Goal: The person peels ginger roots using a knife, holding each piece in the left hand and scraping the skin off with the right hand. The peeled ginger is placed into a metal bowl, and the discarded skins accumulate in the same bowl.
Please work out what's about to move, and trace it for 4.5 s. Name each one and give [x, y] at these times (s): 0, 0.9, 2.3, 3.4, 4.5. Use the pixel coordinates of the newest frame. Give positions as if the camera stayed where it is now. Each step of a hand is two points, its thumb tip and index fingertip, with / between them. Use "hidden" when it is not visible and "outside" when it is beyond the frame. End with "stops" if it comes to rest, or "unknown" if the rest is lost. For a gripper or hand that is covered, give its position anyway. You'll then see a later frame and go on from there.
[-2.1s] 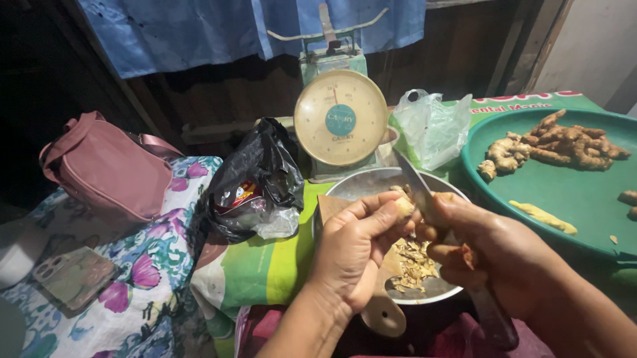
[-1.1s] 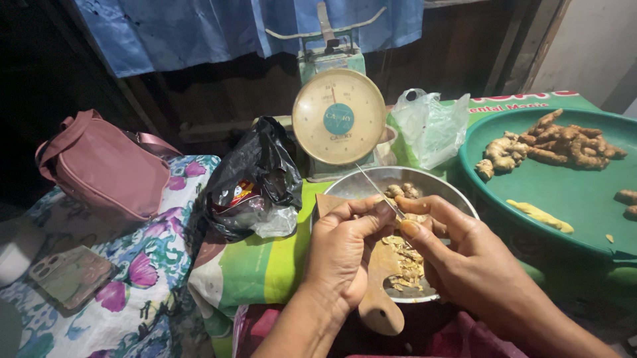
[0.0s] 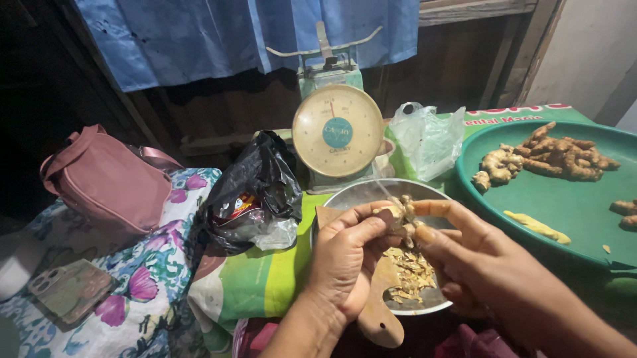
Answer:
kitchen knife: [426, 249] [433, 253] [418, 248] [446, 249] [413, 250]
left hand: [380, 219]/[388, 207] [386, 214]/[387, 208] [379, 220]/[374, 209] stops
right hand: [429, 240]/[416, 218] [422, 229]/[406, 214] [411, 242]/[398, 217] [441, 224]/[430, 230] [404, 246]/[391, 226]

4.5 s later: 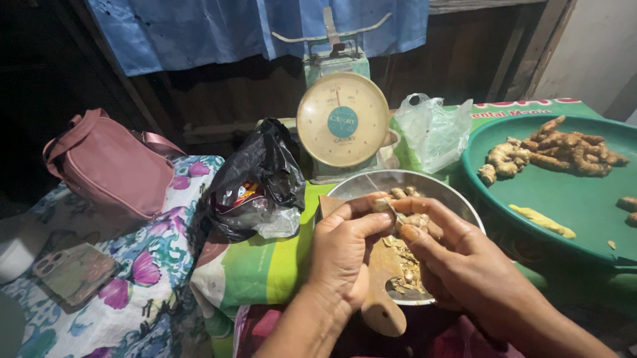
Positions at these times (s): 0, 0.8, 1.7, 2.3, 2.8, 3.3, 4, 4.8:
kitchen knife: [418, 242] [414, 240] [442, 242] [410, 243] [410, 243] [440, 246] [450, 248] [416, 242]
left hand: [386, 218]/[382, 199] [381, 215]/[379, 202] [375, 207]/[370, 203] [374, 212]/[365, 207] [380, 218]/[369, 208] [378, 214]/[376, 209] [370, 205]/[373, 201] [372, 215]/[377, 203]
right hand: [409, 237]/[396, 217] [406, 235]/[398, 213] [432, 208]/[419, 224] [409, 244]/[394, 214] [400, 233]/[393, 221] [432, 212]/[417, 224] [438, 208]/[424, 232] [398, 238]/[393, 221]

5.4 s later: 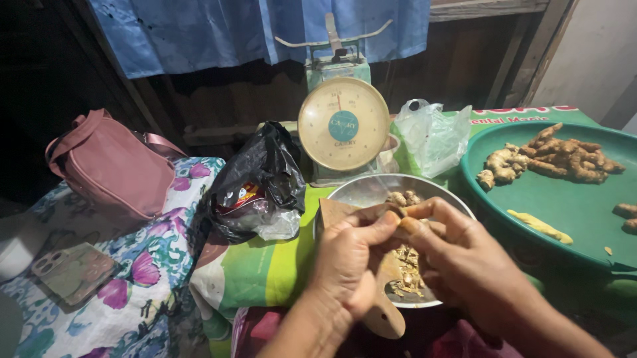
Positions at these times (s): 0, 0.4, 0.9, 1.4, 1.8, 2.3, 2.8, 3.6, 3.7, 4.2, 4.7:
kitchen knife: [420, 245] [441, 250] [420, 244] [441, 249] [443, 253] [422, 242] [449, 252] [414, 245] [414, 246] [418, 245] [455, 251]
left hand: [386, 215]/[388, 208] [378, 209]/[384, 198] [369, 208]/[381, 202] [381, 206]/[390, 203] [381, 209]/[385, 199] [383, 213]/[385, 202] [377, 213]/[377, 204] [375, 214]/[367, 207] [376, 216]/[368, 206] [389, 216]/[379, 209] [378, 211]/[375, 200]
right hand: [409, 229]/[404, 225] [430, 218]/[415, 234] [412, 240]/[398, 207] [427, 219]/[407, 213] [423, 222]/[415, 226] [413, 235]/[404, 214] [435, 217]/[418, 223] [406, 243]/[397, 214] [406, 243]/[397, 217] [406, 228]/[400, 223] [447, 211]/[426, 231]

